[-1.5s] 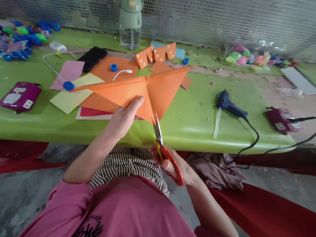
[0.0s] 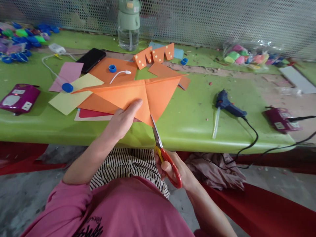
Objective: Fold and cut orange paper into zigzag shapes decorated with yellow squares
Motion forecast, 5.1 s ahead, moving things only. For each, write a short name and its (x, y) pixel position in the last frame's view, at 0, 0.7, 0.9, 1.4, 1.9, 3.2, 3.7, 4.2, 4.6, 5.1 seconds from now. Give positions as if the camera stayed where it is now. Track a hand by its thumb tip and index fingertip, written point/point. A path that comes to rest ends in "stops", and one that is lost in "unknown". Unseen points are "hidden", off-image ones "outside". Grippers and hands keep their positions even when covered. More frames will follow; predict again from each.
folded orange paper triangle: (147, 98) (151, 102) (151, 101) (153, 106) (156, 110) (157, 112) (156, 113) (155, 113) (158, 116) (158, 116)
right hand: (165, 165)/(158, 164) (169, 167)/(158, 164) (168, 168)/(159, 164) (171, 168)/(157, 162) (171, 167)/(158, 160) (175, 172)/(158, 162) (173, 169)/(160, 162) stops

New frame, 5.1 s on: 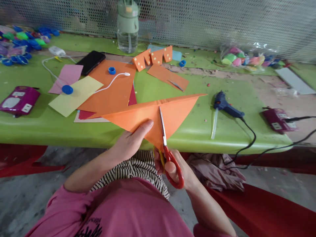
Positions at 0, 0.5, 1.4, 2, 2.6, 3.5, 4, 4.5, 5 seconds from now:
folded orange paper triangle: (157, 117) (150, 112) (146, 120) (146, 123) (142, 124) stops
red and yellow handled scissors: (165, 146) (164, 147) (187, 119) stops
left hand: (151, 120)/(154, 119) (144, 112)/(146, 113) (139, 112)/(143, 123) (138, 139)/(144, 130) (134, 134)/(135, 133) (144, 142)/(139, 132) (134, 132)/(134, 132) (132, 124)/(134, 123) (133, 124)/(135, 122)
right hand: (172, 168)/(159, 162) (176, 169)/(164, 165) (156, 127)/(148, 122) (152, 125)/(152, 128) (149, 127)/(150, 132) (150, 123)/(150, 126) (150, 123)/(150, 126) (149, 122)/(147, 121) (146, 122)/(146, 123)

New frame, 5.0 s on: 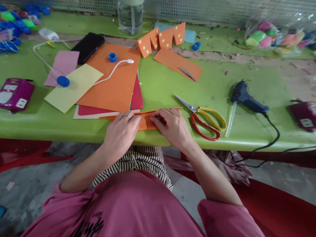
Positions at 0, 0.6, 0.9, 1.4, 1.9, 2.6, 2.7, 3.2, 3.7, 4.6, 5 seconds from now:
left hand: (138, 120)/(139, 119) (140, 122)/(147, 119) (141, 123)/(147, 120) (138, 128)/(147, 120) (135, 128)/(140, 126) (137, 142)/(145, 128) (140, 144)/(143, 128) (146, 151)/(146, 129) (146, 151)/(145, 129) (147, 152)/(142, 133) (129, 149)/(130, 132)
right hand: (152, 118)/(152, 119) (152, 116)/(152, 117) (154, 124)/(153, 122) (153, 131)/(147, 129) (153, 131)/(148, 128) (153, 135)/(145, 131) (152, 135)/(146, 131) (152, 137)/(145, 129) (151, 137)/(146, 129) (141, 146)/(138, 125) (138, 142)/(139, 126)

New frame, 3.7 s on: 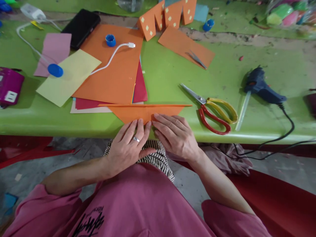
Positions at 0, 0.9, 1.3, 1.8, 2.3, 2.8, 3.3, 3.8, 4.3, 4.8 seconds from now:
folded orange paper triangle: (147, 113) (144, 112) (144, 113) (147, 113) (149, 117) (153, 115) (141, 117) (141, 116) (148, 111) (151, 110)
left hand: (151, 147)/(150, 124) (152, 147)/(146, 128) (132, 144)/(134, 127) (138, 132)/(141, 127) (147, 132)/(148, 124) (148, 122)/(150, 116) (139, 116)/(135, 107) (132, 118)/(139, 113) (141, 114)/(143, 111) (146, 120)/(147, 111)
right hand: (156, 132)/(151, 123) (145, 142)/(142, 119) (142, 138)/(143, 121) (163, 126)/(161, 117) (157, 130)/(157, 123) (163, 128)/(153, 123) (149, 124)/(142, 111) (141, 131)/(143, 110) (168, 115)/(160, 108) (160, 115)/(157, 109)

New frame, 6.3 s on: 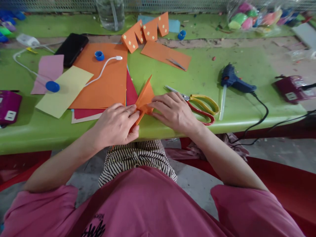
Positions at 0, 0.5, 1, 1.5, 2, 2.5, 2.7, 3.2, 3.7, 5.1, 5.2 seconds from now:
left hand: (137, 124)/(140, 113) (134, 122)/(140, 112) (145, 133)/(139, 112) (147, 129)/(140, 109) (147, 135)/(141, 109) (145, 137)/(144, 111) (143, 139)/(143, 115) (143, 136)/(146, 108) (142, 136)/(144, 112) (142, 134)/(145, 109) (142, 134)/(145, 109)

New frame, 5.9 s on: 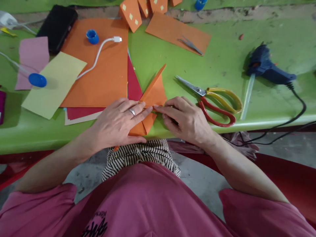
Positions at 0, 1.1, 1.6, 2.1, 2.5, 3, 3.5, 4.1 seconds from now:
folded orange paper triangle: (152, 105) (150, 106) (140, 112) (148, 104) (145, 114) (138, 122) (143, 120) (137, 117)
left hand: (146, 138)/(150, 107) (140, 135)/(151, 107) (109, 127)/(121, 123) (114, 105)/(128, 93) (135, 117)/(137, 111) (132, 137)/(134, 125) (133, 127)/(136, 120) (130, 124)/(131, 120)
right hand: (164, 115)/(153, 107) (167, 121)/(159, 107) (160, 120)/(155, 97) (177, 111)/(166, 99) (151, 125)/(148, 106) (144, 127)/(140, 123) (151, 119)/(141, 114) (137, 119)/(138, 118)

